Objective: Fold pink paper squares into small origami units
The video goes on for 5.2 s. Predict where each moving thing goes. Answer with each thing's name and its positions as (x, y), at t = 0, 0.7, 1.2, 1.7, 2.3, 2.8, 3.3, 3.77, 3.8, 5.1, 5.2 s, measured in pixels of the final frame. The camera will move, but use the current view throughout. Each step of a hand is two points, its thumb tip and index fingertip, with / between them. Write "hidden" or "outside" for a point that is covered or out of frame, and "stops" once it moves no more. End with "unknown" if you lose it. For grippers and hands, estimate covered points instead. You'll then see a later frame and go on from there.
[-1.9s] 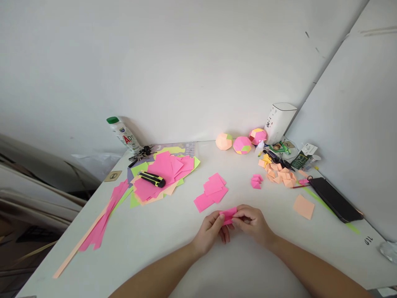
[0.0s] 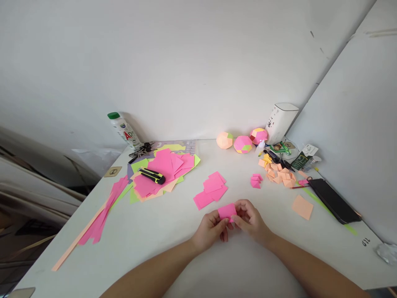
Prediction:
left hand: (230, 217)/(231, 222) (228, 215)/(229, 219) (230, 218)/(230, 223) (230, 216)/(229, 224) (232, 221)/(230, 229) (231, 218)/(230, 225) (231, 218)/(229, 221) (230, 221)/(229, 223) (230, 220)/(228, 223) (226, 212)/(218, 215) (228, 212)/(217, 214)
right hand: (233, 216)/(233, 209) (231, 217)/(233, 225) (233, 215)/(232, 222) (232, 215)/(233, 221) (234, 225)/(235, 229) (237, 223)/(233, 224) (235, 219)/(233, 218) (237, 221)/(236, 221) stops

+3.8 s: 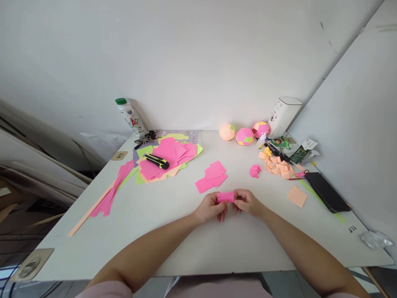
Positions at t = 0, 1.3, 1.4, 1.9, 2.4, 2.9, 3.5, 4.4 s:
left hand: (229, 202)/(227, 205) (226, 194)/(218, 197) (228, 195)/(217, 197) (227, 194)/(218, 197) (226, 195)/(226, 190) (229, 198)/(228, 194) (230, 198)/(228, 195) (229, 198)/(227, 200)
right hand: (235, 203)/(236, 203) (236, 200)/(235, 202) (235, 201)/(235, 203) (236, 200)/(240, 202) (235, 199)/(240, 201) (234, 199)/(239, 202) (233, 198)/(239, 201) (234, 201)/(234, 192)

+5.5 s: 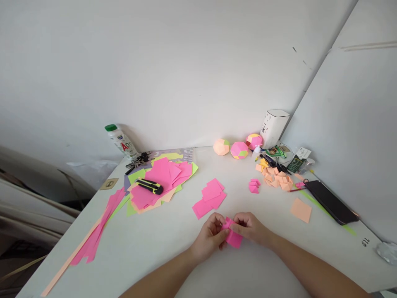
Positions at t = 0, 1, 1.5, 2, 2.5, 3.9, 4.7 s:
left hand: (230, 227)/(225, 225) (231, 226)/(235, 220) (231, 227)/(236, 222) (232, 227)/(237, 223) (232, 227)/(237, 224) (231, 225)/(231, 224) (229, 223)/(227, 224)
right hand: (231, 226)/(240, 232) (232, 223)/(237, 229) (232, 225)/(237, 228) (232, 222)/(234, 222) (232, 224)/(236, 225) (233, 219)/(233, 224) (230, 224)/(229, 227)

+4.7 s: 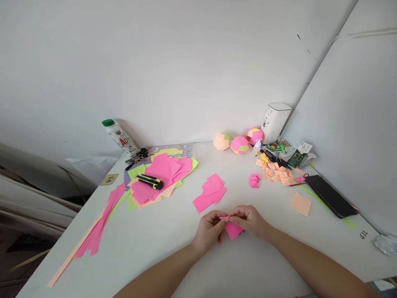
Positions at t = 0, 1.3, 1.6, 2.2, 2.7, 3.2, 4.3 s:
left hand: (229, 216)/(228, 218) (228, 216)/(225, 224) (220, 212)/(219, 221) (232, 221)/(226, 224) (226, 215)/(221, 220) (231, 224)/(225, 227) (222, 212)/(219, 218)
right hand: (230, 218)/(229, 220) (231, 219)/(230, 222) (231, 217)/(231, 220) (230, 222)/(231, 226) (237, 214)/(240, 216) (236, 225)/(239, 229) (237, 213)/(241, 217)

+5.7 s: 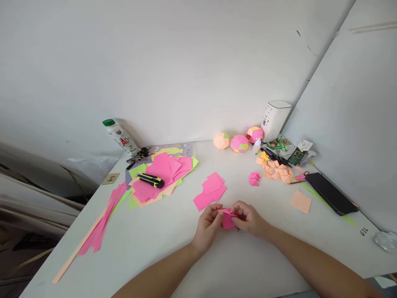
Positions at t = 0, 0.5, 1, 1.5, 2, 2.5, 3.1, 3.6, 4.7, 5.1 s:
left hand: (222, 211)/(223, 208) (223, 210)/(224, 212) (224, 211)/(219, 215) (227, 220)/(224, 217) (225, 219)/(228, 204) (228, 218)/(230, 208) (229, 217)/(233, 216) (229, 217)/(233, 215) (230, 219)/(234, 223) (230, 220)/(234, 225)

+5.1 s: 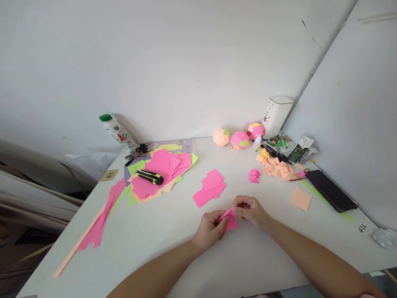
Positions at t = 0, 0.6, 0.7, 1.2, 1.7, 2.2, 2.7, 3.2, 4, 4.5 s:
pink paper square: (230, 218) (230, 218) (230, 218) (231, 220) (230, 220) (230, 220) (230, 221) (230, 222) (231, 223) (230, 227)
left hand: (230, 216)/(234, 221) (229, 217)/(233, 223) (230, 216)/(233, 222) (230, 216)/(231, 222) (229, 212)/(230, 220) (230, 213)/(229, 223) (228, 212)/(225, 219) (227, 212)/(224, 214) (227, 212)/(224, 216) (230, 218)/(227, 220)
right hand: (233, 209)/(235, 211) (234, 207)/(237, 210) (235, 207)/(237, 211) (232, 214)/(232, 213) (231, 212)/(231, 215) (231, 212)/(231, 215) (230, 213)/(231, 216) (230, 213)/(230, 217) (231, 214)/(232, 217) (233, 219)/(233, 222)

